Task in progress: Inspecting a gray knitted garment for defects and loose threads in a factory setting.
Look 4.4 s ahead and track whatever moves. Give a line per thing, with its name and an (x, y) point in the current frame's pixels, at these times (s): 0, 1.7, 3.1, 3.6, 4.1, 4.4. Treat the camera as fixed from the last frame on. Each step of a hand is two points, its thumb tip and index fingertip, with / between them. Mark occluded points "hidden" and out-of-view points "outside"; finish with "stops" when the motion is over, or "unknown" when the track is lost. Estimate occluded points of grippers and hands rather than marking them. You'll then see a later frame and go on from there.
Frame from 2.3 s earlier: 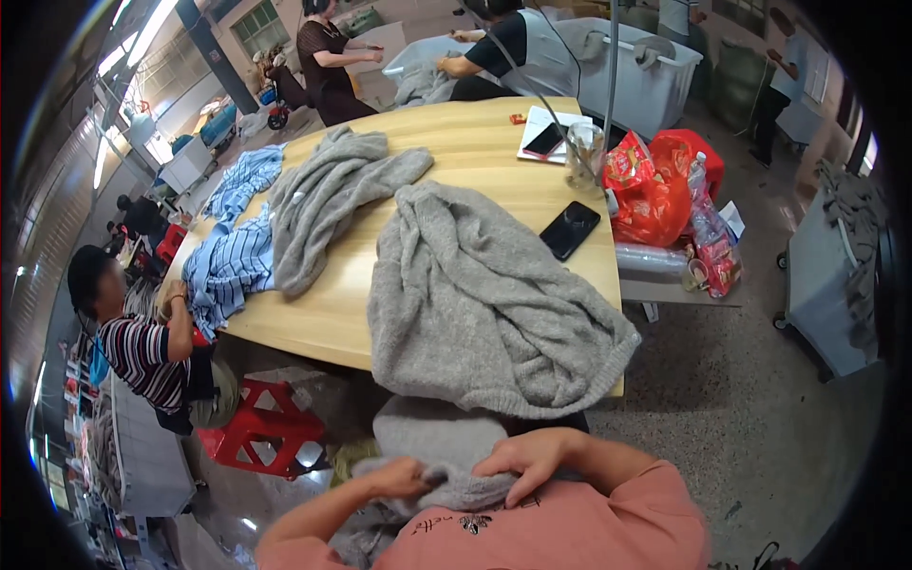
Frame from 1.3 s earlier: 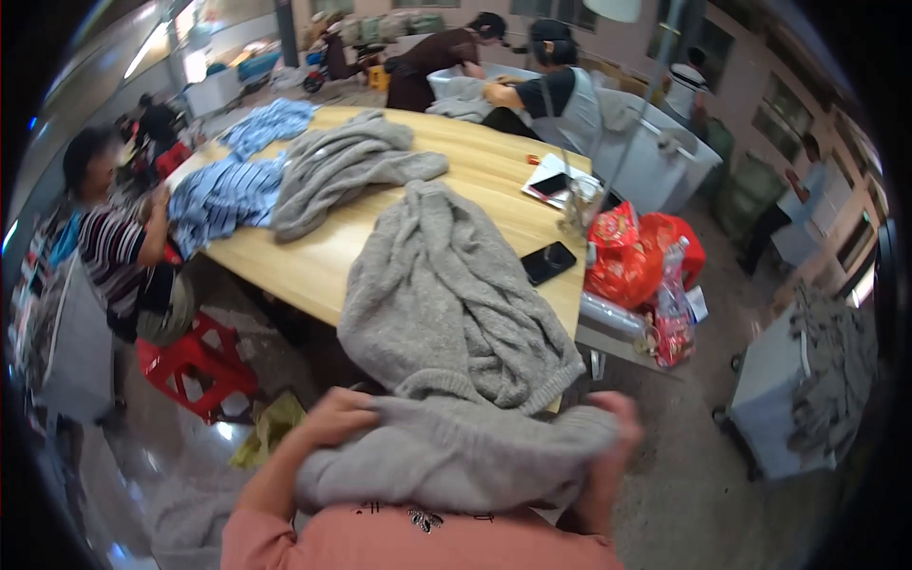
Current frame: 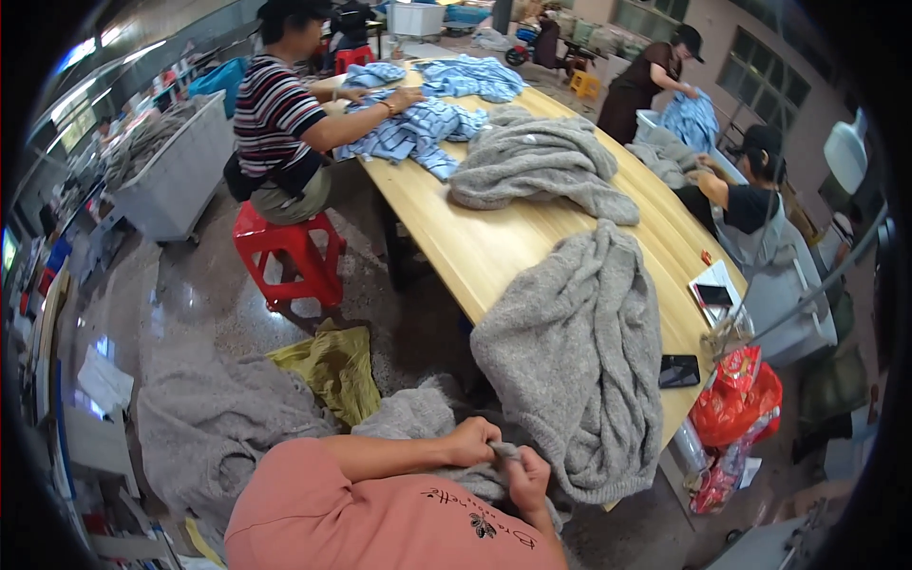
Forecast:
gray knitted cardigan: (435, 435) (485, 461) (514, 464) (510, 457) (498, 460) (506, 461)
left hand: (494, 464)/(493, 460) (440, 356)/(456, 368) (504, 464)/(509, 464) (497, 460)/(498, 462) (495, 468)/(499, 463) (499, 468)/(504, 465)
right hand: (505, 462)/(503, 462) (568, 513)/(570, 514) (508, 484)/(515, 485) (503, 472)/(508, 472) (507, 478)/(508, 471) (520, 479)/(522, 459)

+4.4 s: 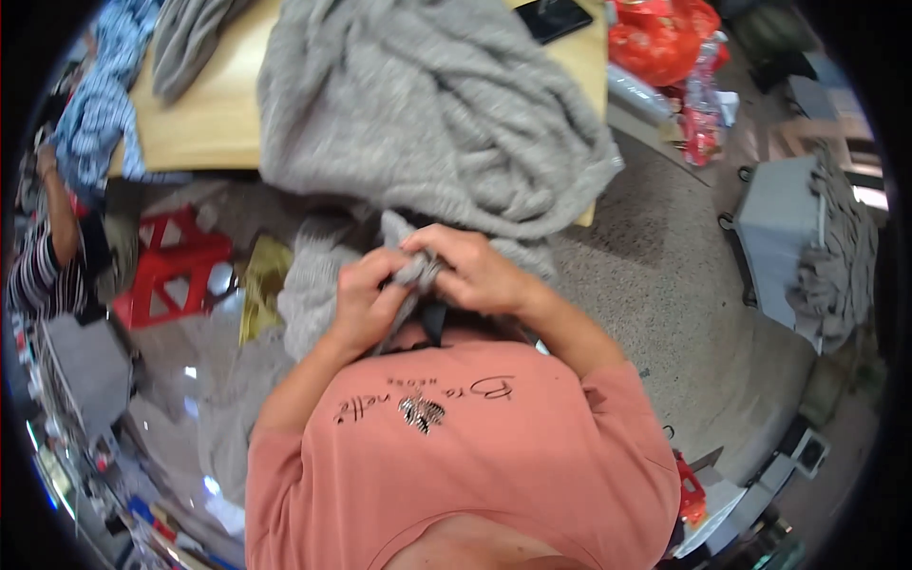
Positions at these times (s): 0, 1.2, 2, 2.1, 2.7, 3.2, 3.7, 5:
gray knitted cardigan: (406, 268) (398, 258) (395, 252) (398, 247) (394, 251) (397, 250) (399, 245) (406, 251)
left hand: (408, 279)/(411, 272) (389, 284)/(401, 271) (392, 275)/(399, 267) (391, 273)/(399, 263) (419, 289)/(418, 276) (407, 291)/(413, 279) (401, 284)/(405, 276) (392, 254)/(381, 238)
right hand: (440, 274)/(418, 254) (426, 289)/(423, 275) (433, 283)/(429, 273) (430, 283)/(426, 271) (438, 287)/(445, 278) (439, 293)/(434, 272) (444, 296)/(436, 283) (466, 253)/(455, 237)

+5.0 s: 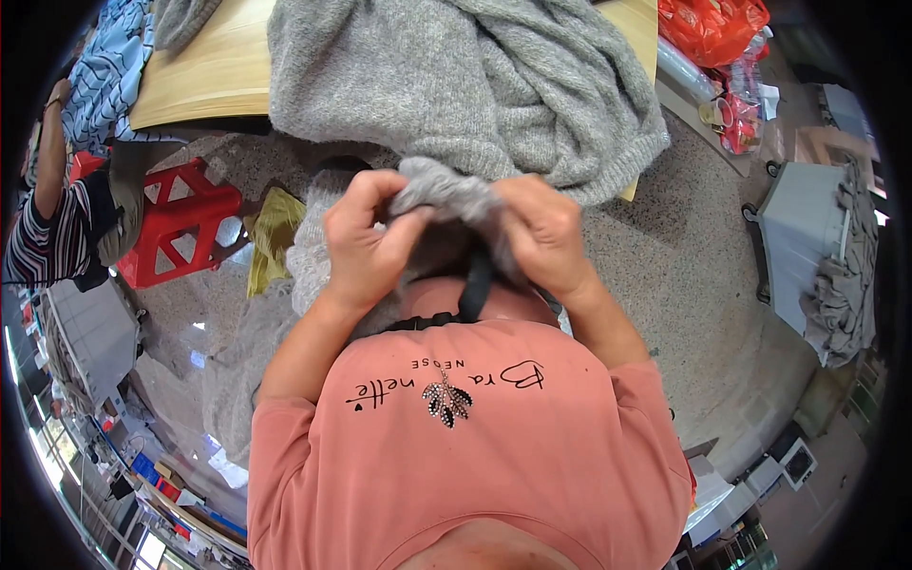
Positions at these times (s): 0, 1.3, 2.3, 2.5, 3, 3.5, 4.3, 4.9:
gray knitted cardigan: (435, 211) (416, 229) (444, 218) (436, 217) (429, 218) (435, 236) (432, 262) (443, 257)
left hand: (418, 212)/(407, 195) (425, 254)/(424, 250) (379, 194)/(383, 188) (354, 191)/(360, 187) (346, 198)/(350, 192) (425, 202)/(423, 200) (452, 228)/(453, 238) (452, 233)/(462, 233)
right hand: (502, 218)/(493, 199) (435, 241)/(433, 247) (497, 266)/(523, 238) (494, 252)/(511, 225) (501, 252)/(505, 234) (466, 309)/(457, 297) (466, 280)/(454, 271) (481, 252)/(472, 242)

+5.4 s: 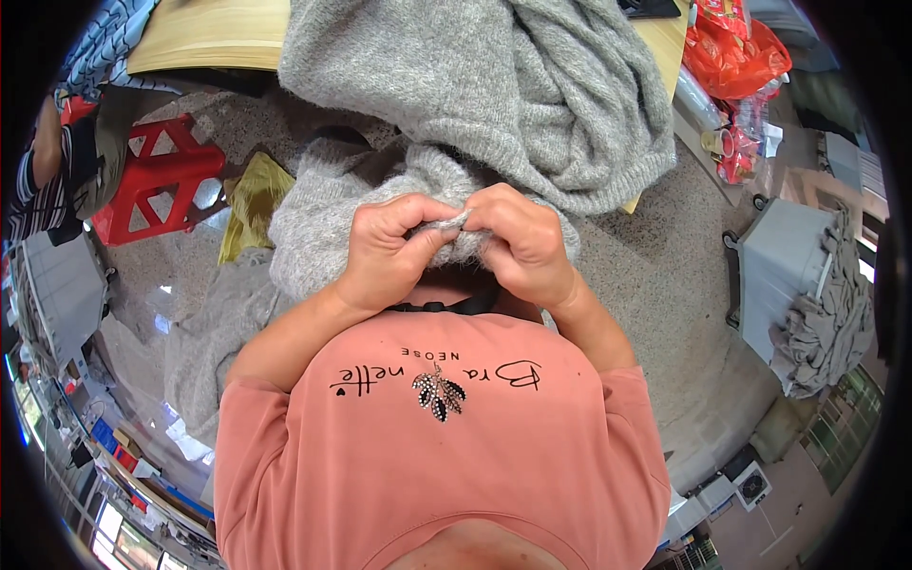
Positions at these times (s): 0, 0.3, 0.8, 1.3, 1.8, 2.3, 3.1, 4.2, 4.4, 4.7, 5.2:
gray knitted cardigan: (435, 199) (434, 192) (432, 190) (428, 188) (428, 185) (427, 176) (430, 183) (433, 186) (436, 187) stops
left hand: (451, 230)/(456, 220) (442, 231)/(456, 222) (433, 227)/(452, 220) (449, 229)/(456, 224) (452, 221)/(456, 219) (461, 230)/(464, 208) (451, 225)/(450, 226) (448, 233)/(435, 228) (442, 229)/(441, 226) (448, 230)/(447, 233) (450, 237)/(450, 235)
right hand: (483, 234)/(473, 222) (489, 237)/(469, 217) (488, 245)/(478, 226) (482, 242)/(467, 227) (484, 238)/(472, 223) (486, 227)/(476, 213) (472, 236)/(466, 220) (473, 235)/(476, 223) (475, 237)/(475, 229) (468, 246)/(476, 240) (473, 254)/(474, 243)

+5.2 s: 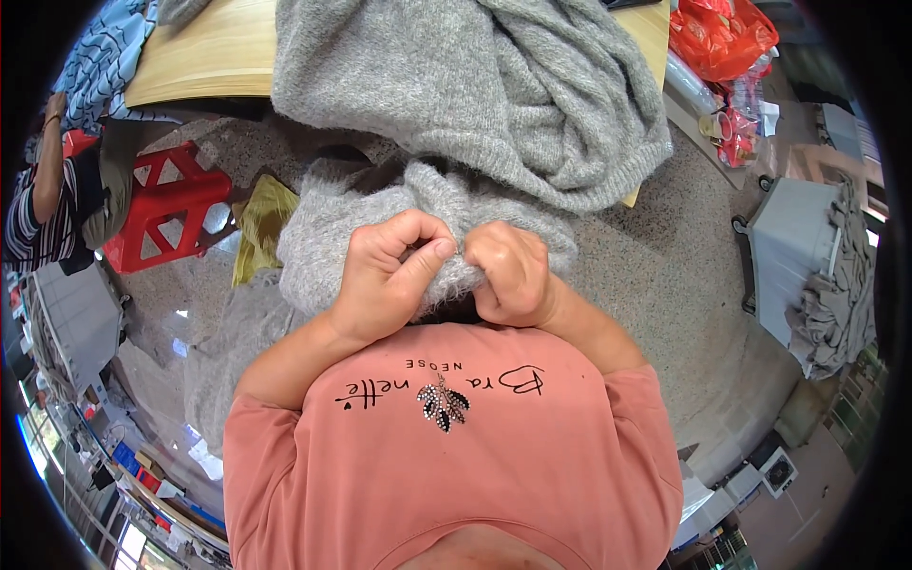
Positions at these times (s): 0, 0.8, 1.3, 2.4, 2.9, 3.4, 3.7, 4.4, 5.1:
gray knitted cardigan: (435, 204) (442, 215) (439, 215) (343, 239) (334, 244) (427, 222) (426, 214) stops
left hand: (448, 247)/(448, 245) (439, 241)/(438, 248) (448, 252)/(445, 246) (465, 244)/(464, 243) (460, 215)/(455, 217) (407, 192)/(411, 192) (387, 182)/(394, 179) (387, 176)/(398, 176) (382, 176)/(395, 177)
right hand: (474, 262)/(472, 251) (486, 247)/(485, 237) (467, 254)/(464, 230) (468, 230)/(467, 229) (463, 205)/(465, 206) (478, 280)/(471, 219) (477, 279)/(477, 237) (472, 256)/(474, 240) (459, 280)/(462, 249)

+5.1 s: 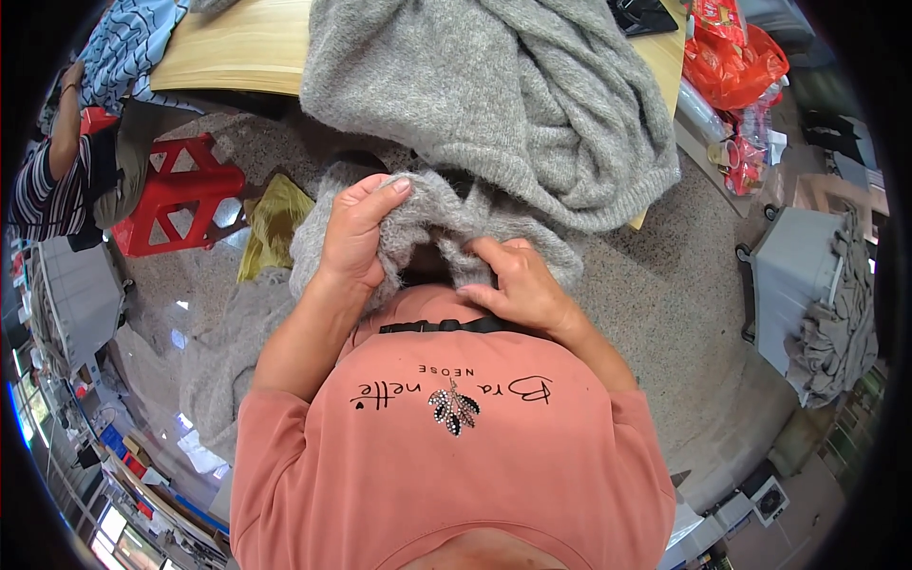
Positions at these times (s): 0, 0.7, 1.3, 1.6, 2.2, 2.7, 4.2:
gray knitted cardigan: (439, 218) (461, 237) (448, 226) (447, 230) (439, 230) (444, 240) (423, 222)
left hand: (404, 183)/(416, 185) (465, 217)/(467, 220) (476, 239)/(476, 242) (467, 245)/(468, 241) (457, 238)/(459, 224) (453, 243)/(457, 229) (417, 234)/(419, 229)
right hand: (468, 290)/(473, 260) (480, 310)/(471, 291) (494, 253)/(493, 240) (487, 242)/(486, 233) (481, 235)/(480, 227) (480, 247)/(464, 225) (485, 240)/(474, 206)

